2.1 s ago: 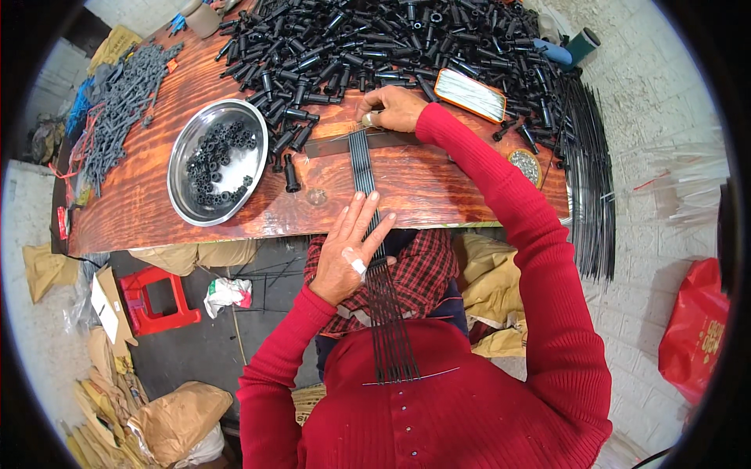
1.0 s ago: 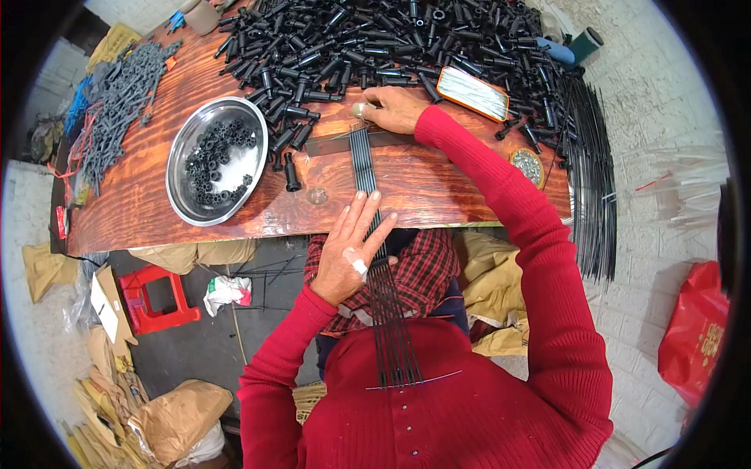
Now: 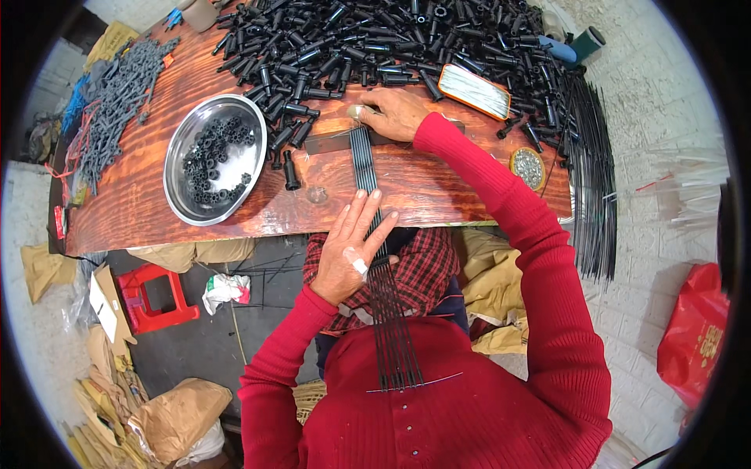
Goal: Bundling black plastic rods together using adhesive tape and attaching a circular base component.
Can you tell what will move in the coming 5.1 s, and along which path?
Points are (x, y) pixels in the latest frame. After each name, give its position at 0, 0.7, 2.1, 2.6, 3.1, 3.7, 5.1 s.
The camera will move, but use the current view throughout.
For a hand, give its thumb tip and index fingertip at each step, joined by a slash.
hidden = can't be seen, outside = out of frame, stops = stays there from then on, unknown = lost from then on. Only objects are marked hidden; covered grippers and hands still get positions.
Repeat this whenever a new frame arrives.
bundle of thin black rods: (380, 265) (382, 264) (488, 118) (447, 256) (433, 252) (395, 293) (454, 280)
left hand: (383, 244)/(396, 212) (392, 250)/(397, 213) (351, 144)/(367, 127) (360, 338)/(366, 322) (381, 336)/(372, 315) (359, 349)/(361, 344) (337, 401)/(358, 355)
right hand: (351, 110)/(360, 110) (364, 91)/(358, 88) (513, 188)/(482, 178) (534, 139)/(513, 128) (499, 150)/(483, 142) (483, 293)/(483, 294) (414, 247)/(407, 253)

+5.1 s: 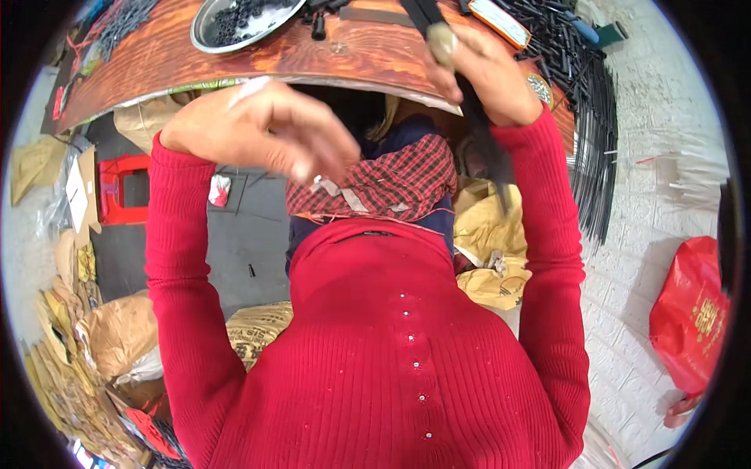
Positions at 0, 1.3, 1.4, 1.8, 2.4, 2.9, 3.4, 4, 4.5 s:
bundle of thin black rods: (467, 94) (433, 59) (442, 62) (424, 248) (410, 240) (403, 247) (408, 255) (407, 257) (406, 241)
left hand: (313, 185)/(349, 159) outside/(455, 22) outside/(438, 5) (430, 94)/(439, 104) (384, 47)/(394, 50) (397, 64)/(399, 63) (404, 71)/(402, 71) (402, 77)/(402, 75) (397, 70)/(400, 68)
right hand: (435, 40)/(424, 63) outside outside (482, 162)/(466, 154) (415, 89)/(399, 93) (406, 91)/(384, 106) (413, 98)/(389, 115) (418, 97)/(396, 98) (407, 102)/(399, 100)

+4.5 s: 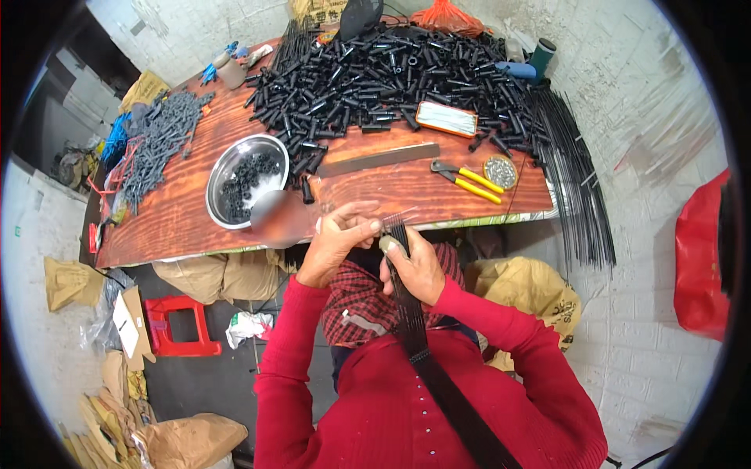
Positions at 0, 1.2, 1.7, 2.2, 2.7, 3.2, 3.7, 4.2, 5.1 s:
bundle of thin black rods: (417, 349) (425, 337) (425, 350) (423, 355) (423, 354) (423, 337) (428, 323) (433, 330) (423, 353)
black flanged plastic sleeve: hidden (362, 170) (370, 206) (362, 208) (357, 209) (329, 122) (352, 122) (341, 130) (329, 215)
left hand: (372, 217)/(376, 210) (358, 175)/(369, 169) (366, 213)/(376, 206) (354, 208)/(370, 205) (353, 204)/(363, 208) (340, 120)/(330, 121) (355, 126)/(354, 120) (346, 138)/(341, 133) (359, 219)/(366, 209)
right hand: (387, 242)/(382, 239) (400, 226)/(393, 228) (399, 236)/(389, 240) (395, 243)/(385, 241) (397, 239)/(391, 248) (403, 230)/(399, 240) (413, 218)/(408, 232) (416, 221)/(409, 235) (395, 241)/(386, 253)

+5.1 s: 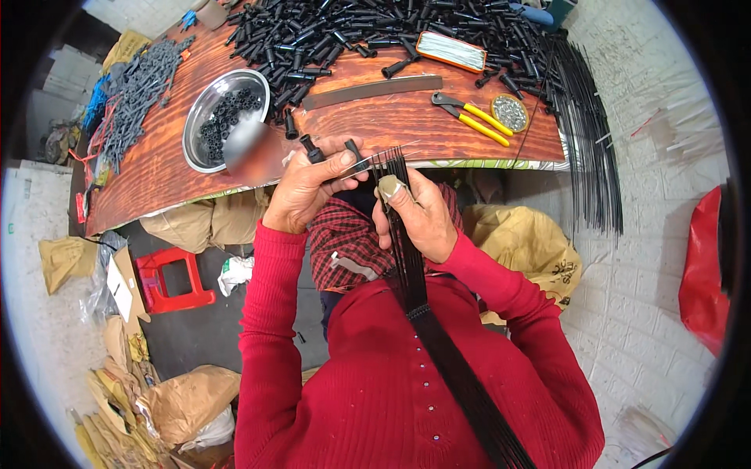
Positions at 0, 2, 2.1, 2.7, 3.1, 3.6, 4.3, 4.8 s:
black flanged plastic sleeve: (312, 149) (309, 177) (311, 174) (308, 182) (307, 185) stops
left hand: (346, 153)/(355, 141) (343, 176)/(358, 151) (345, 174)/(358, 150) (355, 171)/(354, 150) (346, 177)/(354, 159) (343, 177)/(350, 160) (337, 172)/(330, 188) (340, 171)/(335, 182)
right hand: (387, 178)/(378, 192) (378, 183)/(367, 180) (378, 183)/(367, 181) (376, 182)/(365, 179) (369, 184)/(356, 186) (372, 184)/(353, 188) (365, 180)/(352, 195) (365, 185)/(363, 186)

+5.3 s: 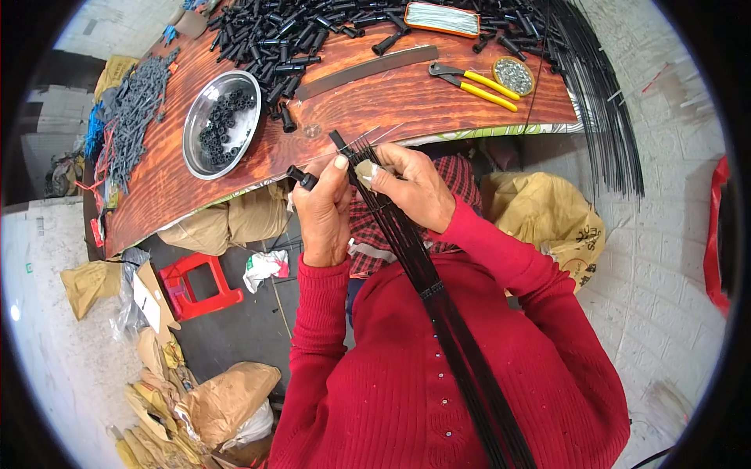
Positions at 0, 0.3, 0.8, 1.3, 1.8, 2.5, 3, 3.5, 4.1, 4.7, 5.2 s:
black flanged plastic sleeve: (302, 177) (300, 176) (296, 182) (301, 179) (305, 177) (288, 186) (309, 181) (302, 163) (307, 136) stops
short black plastic hub tube: (341, 145) (337, 148) (332, 153) (336, 151) (341, 147) (347, 145) (352, 145) (351, 142) (347, 144) (332, 162) (333, 163)
left hand: (339, 159)/(336, 169) (332, 159)/(331, 169) (327, 166)/(333, 165) (327, 166)/(334, 169) (335, 164)/(341, 153) (315, 158)/(324, 155) (342, 157)/(338, 158) (338, 150)/(342, 154) (292, 134)/(311, 112) (295, 137)/(314, 112) (307, 142)/(320, 110)
right hand: (366, 171)/(362, 171) (368, 172)/(361, 180) (361, 177)/(354, 177) (359, 175)/(343, 179) (369, 169)/(346, 167) (372, 168)/(353, 161) (373, 170)/(355, 161) (374, 167)/(356, 160) (370, 166)/(353, 160) (356, 180)/(341, 175) (356, 178)/(340, 173)

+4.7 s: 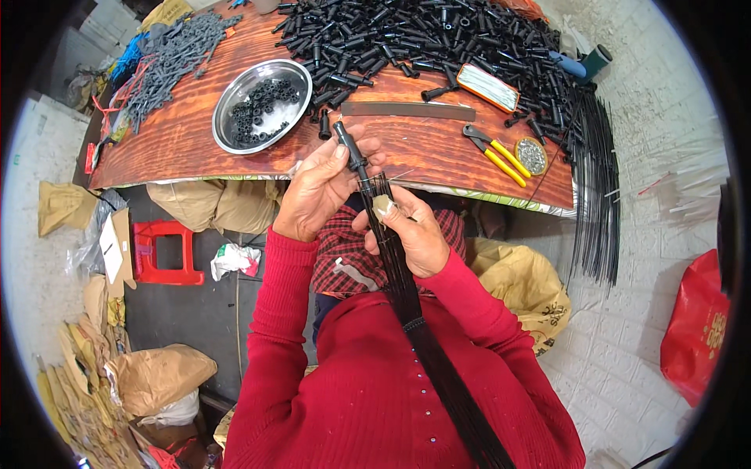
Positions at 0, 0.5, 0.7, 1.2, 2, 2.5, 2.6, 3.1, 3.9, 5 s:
black flanged plastic sleeve: (350, 147) (354, 148) (353, 148) (347, 149) (350, 153) (353, 154) (353, 155) (352, 158) (341, 158) (337, 164)
left hand: (341, 145)/(361, 129) (351, 154)/(367, 130) (350, 155)/(361, 130) (343, 152)/(356, 129) (345, 157)/(360, 131) (347, 161)/(364, 132) (346, 162)/(364, 135) (341, 165)/(363, 138) (352, 190)/(352, 138) (345, 195)/(338, 140)

